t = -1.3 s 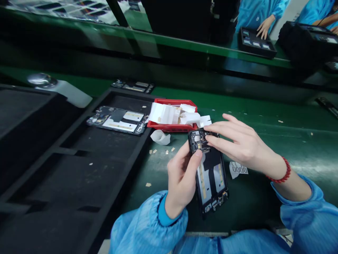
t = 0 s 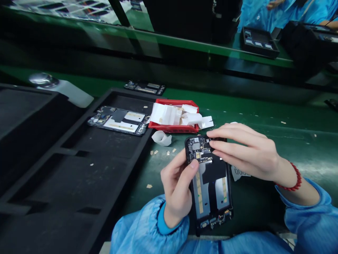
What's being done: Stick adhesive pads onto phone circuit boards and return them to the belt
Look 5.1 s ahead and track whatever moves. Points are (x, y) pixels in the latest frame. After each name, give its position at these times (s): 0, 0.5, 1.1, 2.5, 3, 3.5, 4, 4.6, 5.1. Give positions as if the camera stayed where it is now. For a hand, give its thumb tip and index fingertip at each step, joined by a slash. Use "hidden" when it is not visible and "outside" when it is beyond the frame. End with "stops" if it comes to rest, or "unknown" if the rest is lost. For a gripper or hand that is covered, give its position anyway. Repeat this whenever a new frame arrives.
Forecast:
black phone chassis with circuit board: (209, 183) (210, 185) (209, 185) (221, 193) (221, 193) (215, 181) (215, 158) (222, 167) (206, 166)
tiny adhesive pad: hidden hidden hidden hidden (235, 163) (241, 160) (230, 159) (228, 155) (205, 160)
left hand: (195, 156)/(201, 145) (194, 161)/(202, 149) (194, 159)/(201, 149) (232, 170)/(236, 170) (230, 167)/(233, 167) (217, 161)/(217, 139) (209, 144)/(201, 127) (200, 137)/(222, 142) (202, 161)/(216, 143)
right hand: (217, 152)/(211, 150) (219, 155)/(212, 154) (218, 155)/(212, 155) (241, 168)/(237, 165) (240, 165)/(237, 168) (241, 162)/(244, 165) (232, 159)/(234, 165) (230, 155)/(231, 159) (203, 163)/(212, 166)

